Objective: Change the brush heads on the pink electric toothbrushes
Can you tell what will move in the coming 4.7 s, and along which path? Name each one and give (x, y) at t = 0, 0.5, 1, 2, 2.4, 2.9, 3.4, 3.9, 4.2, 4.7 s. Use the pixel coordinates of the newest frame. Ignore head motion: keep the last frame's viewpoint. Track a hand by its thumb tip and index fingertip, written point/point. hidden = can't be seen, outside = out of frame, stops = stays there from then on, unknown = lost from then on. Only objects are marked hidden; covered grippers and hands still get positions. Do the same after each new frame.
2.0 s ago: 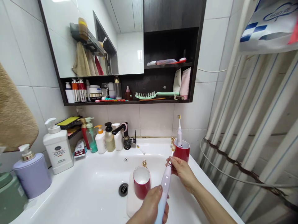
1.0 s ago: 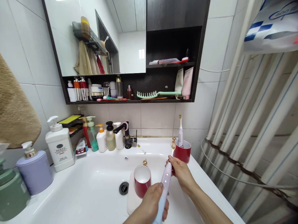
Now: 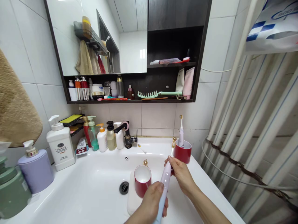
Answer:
pink and blue electric toothbrush: (164, 189) (164, 189) (164, 189) (150, 157) (157, 137) (161, 133) (158, 133) stops
pink Hello Kitty electric toothbrush: (181, 138) (181, 138) (181, 138) (181, 138) (181, 138) (181, 138) (181, 138) (182, 138) (181, 136) (176, 133)
red cup with gold ornament: (143, 181) (143, 181) (143, 181) (151, 174) (163, 147) (167, 144) (160, 146) stops
red cup with gold ornament: (183, 151) (183, 151) (183, 151) (183, 151) (183, 151) (183, 151) (183, 151) (182, 152) (180, 152) (174, 146)
white brush head with yellow bristles: (172, 150) (172, 150) (173, 151) (149, 134) (150, 120) (159, 118) (155, 118) stops
left hand: (161, 181)/(166, 192) (161, 182)/(166, 193) (162, 181)/(166, 191) (148, 175)/(151, 174) (162, 150)/(163, 148) (164, 146)/(167, 141) (163, 150)/(152, 131) (148, 180)/(139, 163) (147, 194)/(144, 180) (151, 197)/(151, 186)
right hand: (169, 157)/(165, 163) (168, 157)/(165, 163) (166, 159)/(165, 166) (157, 158)/(156, 151) (167, 152)/(166, 144) (167, 151)/(168, 144) (167, 150)/(172, 132) (183, 158)/(186, 145) (188, 151)/(186, 144) (176, 143)/(174, 140)

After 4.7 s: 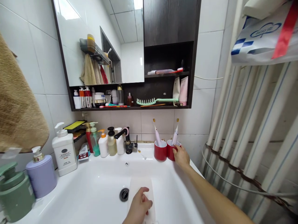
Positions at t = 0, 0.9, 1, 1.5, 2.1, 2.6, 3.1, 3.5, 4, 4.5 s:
pink Hello Kitty electric toothbrush: (175, 138) (173, 139) (173, 139) (173, 139) (173, 139) (172, 137) (184, 143) (170, 163) (145, 173) (149, 200)
red cup with gold ornament: (173, 151) (171, 150) (171, 150) (171, 150) (171, 150) (168, 150) (175, 154) (161, 176) (150, 193) (147, 185)
white brush head with yellow bristles: (177, 124) (176, 124) (176, 124) (176, 124) (176, 124) (175, 123) (193, 127) (179, 144) (144, 150) (148, 150)
left hand: (150, 203)/(150, 192) (147, 198)/(144, 184) (146, 190)/(139, 172) (166, 177)/(149, 148) (146, 151)/(161, 178) (141, 180)/(140, 186) (144, 208)/(142, 195) (152, 175)/(149, 168) (148, 171)/(149, 167) (154, 177)/(152, 174)
right hand: (175, 149)/(173, 146) (158, 163)/(155, 153) (160, 166)/(158, 152) (165, 174)/(168, 147) (175, 156)/(174, 180) (169, 149)/(171, 145) (177, 155)/(179, 155) (166, 181)/(165, 177) (155, 196)/(153, 192) (156, 173)/(153, 168)

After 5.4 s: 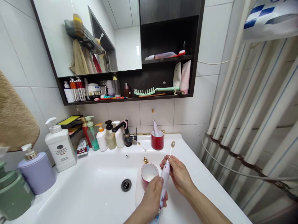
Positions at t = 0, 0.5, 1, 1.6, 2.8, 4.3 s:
pink Hello Kitty electric toothbrush: (163, 187) (163, 187) (161, 193) (154, 179) (168, 192) (166, 191)
white brush head with yellow bristles: (172, 149) (172, 150) (172, 150) (147, 145) (144, 145) (144, 145)
white brush head with yellow bristles: (142, 146) (142, 146) (142, 146) (142, 146) (179, 152) (173, 153)
left hand: (161, 176)/(166, 187) (162, 176)/(166, 187) (159, 173)/(167, 188) (148, 166)/(157, 175) (165, 183)/(169, 195) (163, 180)/(168, 192)
right hand: (168, 155)/(166, 159) (168, 156)/(166, 159) (168, 156)/(167, 159) (149, 150)/(149, 149) (175, 155)/(176, 159) (168, 159)/(170, 168)

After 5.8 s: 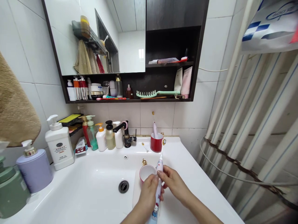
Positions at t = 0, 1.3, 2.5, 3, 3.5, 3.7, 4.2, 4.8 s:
pink and blue electric toothbrush: (155, 131) (155, 131) (155, 131) (155, 131) (155, 131) (156, 130) (147, 155) (152, 155)
pink Hello Kitty electric toothbrush: (158, 189) (148, 177) (155, 169) (188, 139) (179, 129) (177, 129) (179, 133) (179, 133)
red cup with gold ornament: (156, 143) (156, 143) (156, 143) (156, 143) (156, 143) (160, 142) (153, 172) (151, 182)
red cup with gold ornament: (147, 176) (147, 176) (155, 189) (182, 161) (175, 150) (171, 146) stops
white brush head with yellow bristles: (154, 117) (154, 117) (154, 117) (154, 117) (154, 117) (154, 116) (143, 134) (166, 131)
white brush head with yellow bristles: (163, 147) (137, 134) (156, 143) (186, 117) (179, 115) (177, 114) (187, 124) (187, 124)
left hand: (158, 174)/(161, 181) (146, 163)/(147, 160) (152, 189)/(157, 189) (181, 159)/(183, 159) (175, 146)/(177, 144) (164, 141)/(163, 139) (149, 172)/(153, 173) (147, 175)/(150, 172)
right hand: (159, 171)/(156, 175) (153, 169)/(149, 168) (151, 164)/(151, 167) (178, 141)/(178, 142) (173, 135)/(173, 136) (171, 133)/(171, 134) (151, 155)/(153, 148) (154, 152)/(153, 152)

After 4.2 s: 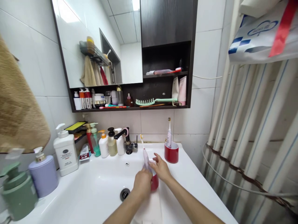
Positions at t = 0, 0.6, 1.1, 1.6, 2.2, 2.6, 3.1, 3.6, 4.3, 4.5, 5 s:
pink and blue electric toothbrush: (147, 162) (150, 162) (151, 183) (149, 184) (150, 185) (150, 187) (151, 182) (151, 181) (151, 184) stops
red cup with gold ornament: (153, 179) (150, 190) (147, 191) stops
white brush head with yellow bristles: (142, 141) (163, 138) (136, 159) (134, 159) (133, 158) (125, 158) (134, 152) (136, 153) (138, 154) stops
white brush head with yellow bristles: (145, 153) (145, 153) (145, 153) (145, 153) (145, 153) (145, 153) (145, 153) (145, 153) (141, 153) (133, 155) (132, 159)
left hand: (148, 180)/(152, 181) (145, 182)/(148, 179) (142, 169)/(146, 172) (141, 168)/(142, 170) (142, 168)/(144, 170) (136, 165)/(136, 165) (137, 157)/(138, 160) unknown
right hand: (150, 162)/(153, 154) (151, 159)/(151, 159) (149, 187)/(145, 183) (146, 188)/(145, 190) (147, 187)/(145, 186) (149, 191)/(146, 190) (151, 186)/(146, 183) (149, 185)/(147, 185) (150, 187)/(147, 187) (149, 191)/(147, 192) (148, 189)/(146, 192)

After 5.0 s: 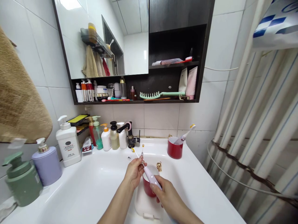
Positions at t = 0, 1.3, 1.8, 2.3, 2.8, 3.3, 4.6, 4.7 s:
pink and blue electric toothbrush: (153, 180) (154, 179) (155, 179) (155, 177) (156, 177) (156, 177) (155, 155) (156, 151)
red cup with gold ornament: (149, 185) (149, 185) (149, 185) (149, 185) (149, 185) (149, 185) (156, 177) (158, 170)
white brush head with yellow bristles: (136, 154) (139, 152) (139, 152) (141, 150) (143, 151) (143, 151) (155, 136) (155, 131)
left hand: (143, 157)/(141, 160) (146, 157)/(148, 163) (147, 158)/(150, 164) (147, 157)/(148, 161) (149, 159)/(151, 163) (151, 159)/(151, 165) (153, 176)/(156, 176) (155, 169)/(158, 168)
right hand: (152, 185)/(150, 187) (153, 183)/(148, 181) (154, 183)/(149, 180) (154, 180)/(149, 174) (154, 180)/(150, 173) (154, 180)/(150, 173) (153, 153)/(154, 154) (157, 149)/(159, 147)

